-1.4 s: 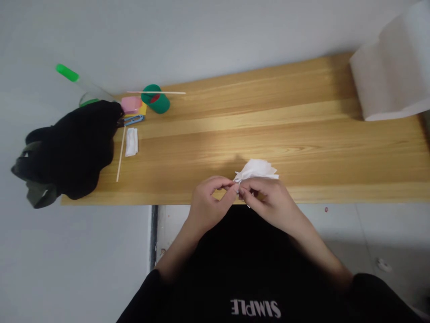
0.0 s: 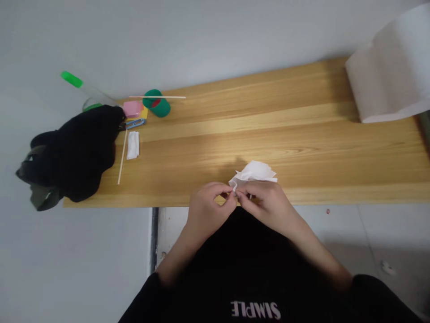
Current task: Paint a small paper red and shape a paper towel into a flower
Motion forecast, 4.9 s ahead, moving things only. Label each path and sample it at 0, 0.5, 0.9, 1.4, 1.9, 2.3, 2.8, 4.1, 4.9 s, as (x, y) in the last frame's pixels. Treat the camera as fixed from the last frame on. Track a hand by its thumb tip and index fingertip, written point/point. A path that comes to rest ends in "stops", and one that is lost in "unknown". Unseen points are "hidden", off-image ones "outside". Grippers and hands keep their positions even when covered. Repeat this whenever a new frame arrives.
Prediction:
white paper towel flower: (253, 173) (251, 174) (246, 179) (239, 189) (238, 184) (237, 175) (251, 167) stops
left hand: (230, 194)/(237, 194) (226, 192)/(232, 193) (221, 189)/(223, 190) (212, 183)/(212, 184) (206, 179)/(205, 180) (209, 178)/(209, 180) (238, 183)/(239, 183) (241, 191)/(246, 190) (242, 190)/(244, 188)
right hand: (239, 194)/(240, 205) (245, 194)/(247, 205) (253, 193)/(255, 201) (260, 193)/(263, 200) (261, 187)/(267, 195) (261, 176)/(260, 182) (252, 192)/(244, 189) (250, 188)/(247, 190) (248, 188)/(241, 193)

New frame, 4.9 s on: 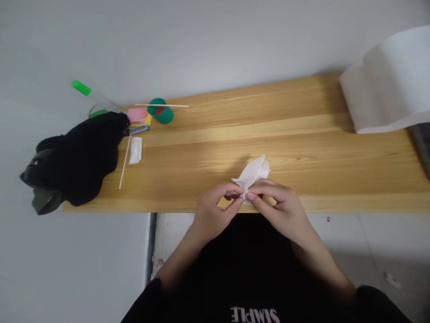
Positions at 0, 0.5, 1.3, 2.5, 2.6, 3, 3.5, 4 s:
white paper towel flower: (251, 175) (250, 173) (246, 183) (266, 181) (266, 180) (241, 172) (252, 182) (252, 188)
left hand: (242, 197)/(244, 195) (239, 194)/(240, 193) (225, 176)/(224, 181) (251, 181)/(261, 180) (253, 179)/(258, 182) (235, 175)/(233, 178) unknown
right hand: (248, 195)/(241, 200) (243, 195)/(240, 199) (263, 190)/(262, 196) (279, 195)/(277, 201) (280, 194)/(278, 200) (284, 179)/(277, 180) (255, 186)/(253, 179) (254, 195)/(253, 197)

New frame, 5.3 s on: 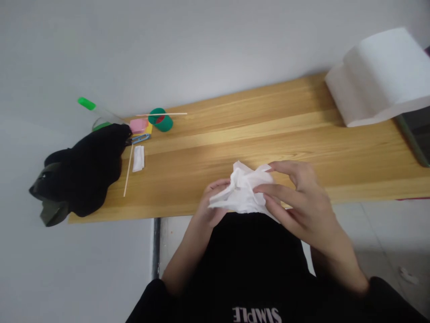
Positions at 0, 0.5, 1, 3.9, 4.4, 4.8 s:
white paper towel flower: (244, 190) (244, 186) (242, 180) (241, 197) (249, 202) (239, 196)
left hand: (232, 183)/(233, 184) (226, 179)/(237, 176) (235, 177)/(238, 170) (226, 174)/(240, 175) unknown
right hand: (266, 193)/(257, 191) (288, 178)/(280, 167) (252, 190)/(259, 180) (279, 219)/(270, 226) (256, 184)/(253, 188) (265, 198)/(256, 199)

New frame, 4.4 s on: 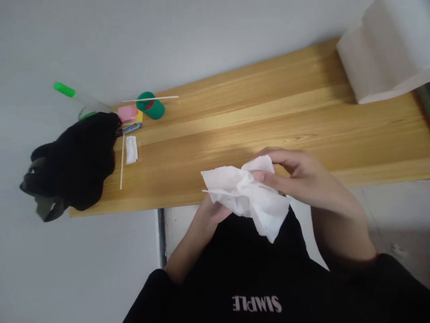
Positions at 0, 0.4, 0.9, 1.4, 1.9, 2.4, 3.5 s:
white paper towel flower: (247, 191) (237, 185) (237, 176) (235, 164) (242, 166) (246, 163) (262, 171)
right hand: (255, 171)/(251, 176) (265, 186)/(255, 188) (262, 201)/(263, 150) (266, 174)/(267, 143) (269, 162)/(266, 159) (250, 189)/(258, 165) (268, 176)/(264, 170)

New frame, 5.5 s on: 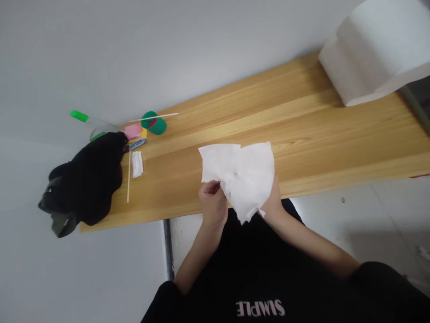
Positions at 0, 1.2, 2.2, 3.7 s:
white paper towel flower: (242, 176) (243, 145) (248, 164) (241, 167)
left hand: (233, 180)/(227, 183) (228, 176)/(230, 170) (228, 182)/(230, 181) (249, 184)/(253, 186)

